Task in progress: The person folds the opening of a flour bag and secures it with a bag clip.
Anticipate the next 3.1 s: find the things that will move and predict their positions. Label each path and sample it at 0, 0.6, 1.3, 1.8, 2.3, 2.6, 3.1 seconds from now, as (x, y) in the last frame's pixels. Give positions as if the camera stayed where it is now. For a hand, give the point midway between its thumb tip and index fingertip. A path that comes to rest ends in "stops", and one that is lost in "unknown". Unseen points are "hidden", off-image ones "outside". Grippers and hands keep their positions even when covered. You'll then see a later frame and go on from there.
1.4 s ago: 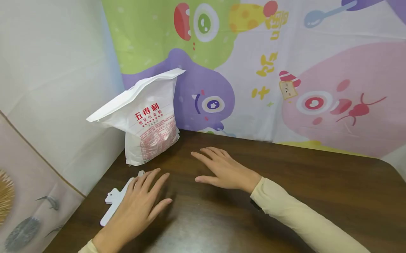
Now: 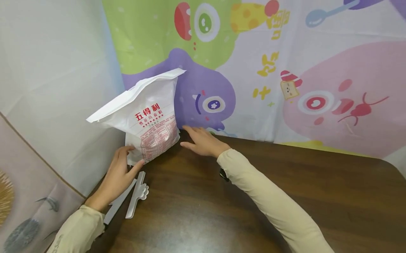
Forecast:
left hand: (140, 152) (139, 144) (147, 134) (146, 138) (145, 137) (145, 137) (150, 139)
right hand: (181, 134) (171, 129) (160, 124) (161, 126) (162, 124) (162, 125) (169, 125)

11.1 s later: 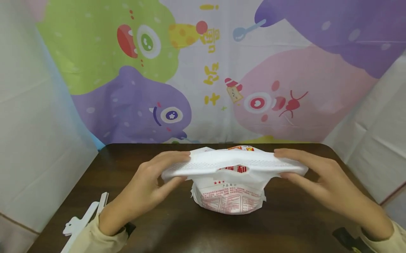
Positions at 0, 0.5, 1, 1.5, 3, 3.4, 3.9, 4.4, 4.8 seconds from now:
left hand: (187, 167) (185, 164) (186, 163) (193, 163) (211, 154) (191, 159) (178, 157) (180, 161) (182, 164)
right hand: (273, 163) (271, 159) (270, 158) (260, 165) (235, 149) (233, 153) (227, 150) (209, 153) (204, 155)

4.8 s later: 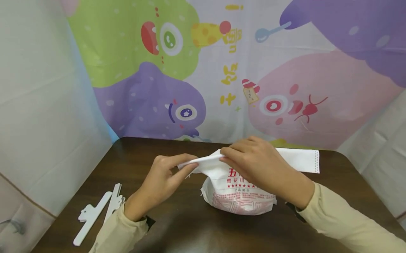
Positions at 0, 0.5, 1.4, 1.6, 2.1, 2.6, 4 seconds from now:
left hand: (198, 162) (194, 163) (161, 198) (149, 211) (115, 228) (98, 230) (91, 208)

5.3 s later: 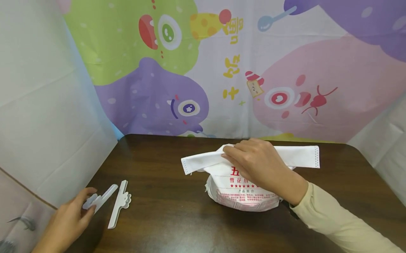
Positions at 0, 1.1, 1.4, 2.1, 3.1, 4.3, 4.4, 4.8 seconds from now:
white bag clip with bear-shaped handle: (99, 201) (113, 194) (117, 192) (126, 192) (147, 183) (186, 177) (185, 178) (181, 196)
left hand: (100, 196) (110, 194) (114, 191) (123, 191) (146, 180) (185, 170) (185, 170) (185, 182)
right hand: (222, 153) (222, 154) (222, 154) (222, 154) (222, 154) (220, 153) (216, 154) (213, 157)

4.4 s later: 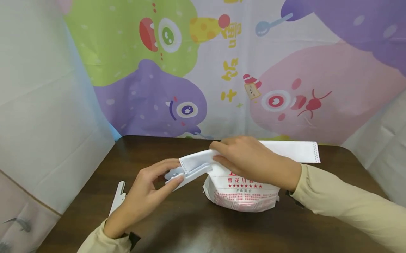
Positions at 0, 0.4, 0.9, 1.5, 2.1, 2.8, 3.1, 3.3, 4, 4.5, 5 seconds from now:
white bag clip with bear-shaped handle: (184, 178) (180, 195) (189, 159) (177, 158) (168, 151) (171, 153) (176, 154) (173, 152) (183, 154) (191, 152) (195, 155)
left hand: (183, 171) (183, 183) (187, 157) (174, 156) (165, 150) (165, 143) (168, 148) (167, 142) (176, 147) (186, 149) (198, 155)
right hand: (214, 155) (211, 158) (214, 141) (219, 143) (219, 147) (217, 150) (217, 150) (217, 150) (218, 155) (218, 156) (226, 148)

